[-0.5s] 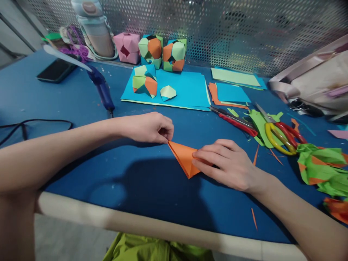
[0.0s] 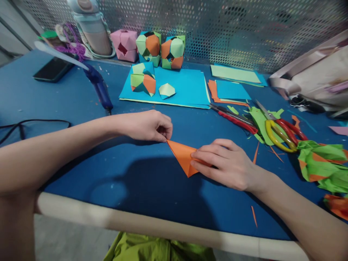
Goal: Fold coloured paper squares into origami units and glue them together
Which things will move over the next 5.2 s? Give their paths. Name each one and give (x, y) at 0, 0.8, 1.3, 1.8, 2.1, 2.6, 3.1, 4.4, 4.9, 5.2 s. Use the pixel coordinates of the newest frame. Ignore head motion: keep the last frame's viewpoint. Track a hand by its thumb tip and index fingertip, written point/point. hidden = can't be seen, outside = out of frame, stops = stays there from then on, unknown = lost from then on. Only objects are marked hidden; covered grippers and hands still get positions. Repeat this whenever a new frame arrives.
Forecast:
orange paper square: (186, 157) (186, 158) (186, 156) (189, 157) (194, 158) (192, 152) (193, 158) (190, 159) (197, 161) (193, 169)
left hand: (167, 140)/(167, 143) (168, 140)/(172, 145) (176, 188)/(174, 196) (177, 194)/(176, 195) (183, 196)/(178, 196) (186, 195)/(191, 192) (188, 197)/(184, 195) (182, 185)/(172, 150) (189, 162)/(189, 155) (192, 178)/(192, 163)
right hand: (199, 166)/(194, 166) (198, 168)/(193, 167) (197, 168)/(194, 168) (206, 158)/(198, 161) (223, 155)/(220, 160) (198, 176)/(179, 156) (222, 176)/(205, 158) (219, 173)/(206, 160) (223, 163)/(212, 161) (209, 170)/(195, 153)

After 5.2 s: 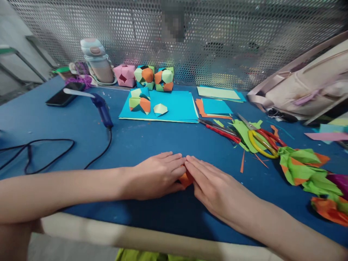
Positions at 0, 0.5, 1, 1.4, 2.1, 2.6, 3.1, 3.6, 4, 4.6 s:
orange paper square: (186, 178) (189, 170) (189, 159) (189, 160) (189, 160) (190, 167) (190, 174) (191, 173) (188, 164) (183, 152)
left hand: (185, 187)/(185, 173) (180, 178)/(177, 164) (177, 153)/(179, 156) (172, 157)/(183, 149) (174, 158)/(179, 130) (169, 161)/(188, 141) (176, 165)/(187, 168) (173, 165)/(185, 166) (177, 164)/(182, 157) (180, 151)/(181, 141)
right hand: (200, 179)/(187, 163) (216, 169)/(210, 163) (198, 155)/(190, 155) (201, 151)/(196, 154) (198, 155)/(200, 154) (205, 160)/(197, 161) (200, 164)/(187, 164) (208, 162)/(205, 167) (204, 151)/(197, 153) (203, 143)/(199, 133)

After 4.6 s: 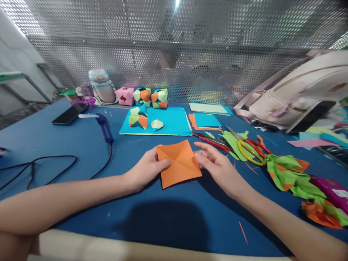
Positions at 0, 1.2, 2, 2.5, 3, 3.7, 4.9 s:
orange paper square: (178, 163) (178, 150) (178, 166) (176, 170) (178, 171) (181, 178) (178, 180)
left hand: (175, 162)/(176, 153) (165, 141)/(174, 140) (172, 149)/(173, 149) (172, 150)/(175, 151) (176, 157)/(179, 153) (179, 163)/(185, 161) (181, 167)/(181, 172)
right hand: (195, 154)/(192, 145) (191, 155)/(195, 159) (191, 156)/(194, 161) (189, 157)/(189, 161) (189, 158)/(190, 160) (189, 161)/(192, 161) (187, 170)/(188, 176)

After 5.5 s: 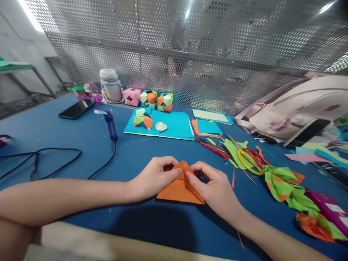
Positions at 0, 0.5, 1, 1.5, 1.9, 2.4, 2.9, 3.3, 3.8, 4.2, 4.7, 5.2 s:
orange paper square: (182, 186) (182, 184) (181, 184) (180, 187) (181, 188) (182, 186) (184, 188) (183, 193) (179, 193) (181, 191) (185, 189) (184, 190)
left hand: (184, 170)/(181, 176) (183, 170)/(181, 176) (181, 173)/(180, 176) (180, 173)/(178, 177) (179, 174)/(179, 179) (179, 176)/(179, 178) (177, 174)/(185, 175) (184, 184)/(185, 179) (180, 181)/(182, 180) (176, 179)/(182, 182) (180, 175)/(185, 179) (180, 179)/(186, 180)
right hand: (189, 172)/(189, 178) (187, 171)/(189, 177) (187, 172)/(188, 177) (185, 175)/(187, 184) (185, 175)/(184, 182) (188, 175)/(185, 176) (195, 178)/(184, 179) (192, 185)/(185, 187) (189, 188)/(181, 186) (189, 179)/(185, 180) (191, 175)/(189, 180) (190, 177)/(187, 181)

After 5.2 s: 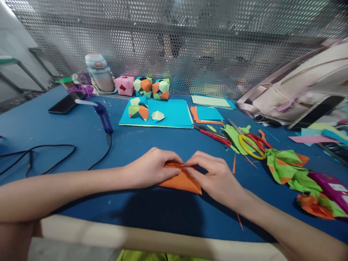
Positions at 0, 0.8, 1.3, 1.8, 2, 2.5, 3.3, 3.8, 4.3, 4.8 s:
orange paper square: (182, 179) (176, 190) (176, 187) (181, 167) (180, 169) (181, 172) (179, 175) (180, 169) (180, 174) (180, 173)
left hand: (178, 169)/(185, 169) (170, 174)/(175, 178) (174, 174)/(176, 174) (173, 162)/(177, 161) (174, 163)/(174, 161) (176, 167)/(176, 163) (174, 168)/(179, 165) (173, 162)/(181, 160) (174, 162)/(182, 164) (180, 161)/(181, 164)
right hand: (188, 166)/(185, 171) (185, 178)/(181, 182) (184, 173)/(180, 177) (190, 161)/(187, 146) (187, 162)/(185, 151) (186, 160)/(184, 164) (186, 162)/(178, 156) (190, 158)/(185, 156) (187, 159)/(184, 167) (189, 158)/(184, 163)

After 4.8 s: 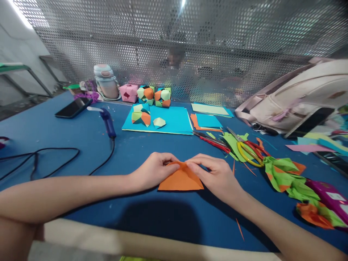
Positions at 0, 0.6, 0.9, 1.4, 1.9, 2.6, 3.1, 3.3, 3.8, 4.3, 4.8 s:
orange paper square: (181, 178) (181, 182) (179, 179) (181, 179) (182, 181) (181, 164) (165, 140) (166, 142) (161, 146) (161, 147) (165, 147)
left hand: (180, 166)/(182, 169) (182, 169)/(182, 173) (180, 168)/(181, 174) (179, 169)/(179, 174) (180, 171)/(179, 175) (171, 160)/(167, 158) (158, 140)/(154, 140) (159, 142)/(154, 141) (162, 139)/(160, 140) (163, 139)/(162, 141) (161, 140)/(159, 144)
right hand: (190, 164)/(184, 168) (187, 168)/(181, 174) (183, 171)/(180, 168) (188, 169)/(181, 169) (188, 165)/(187, 175) (181, 156)/(182, 143) (165, 133)/(165, 134) (168, 133)/(167, 135) (169, 144)/(159, 138) (167, 144)/(156, 140) (176, 128)/(163, 137)

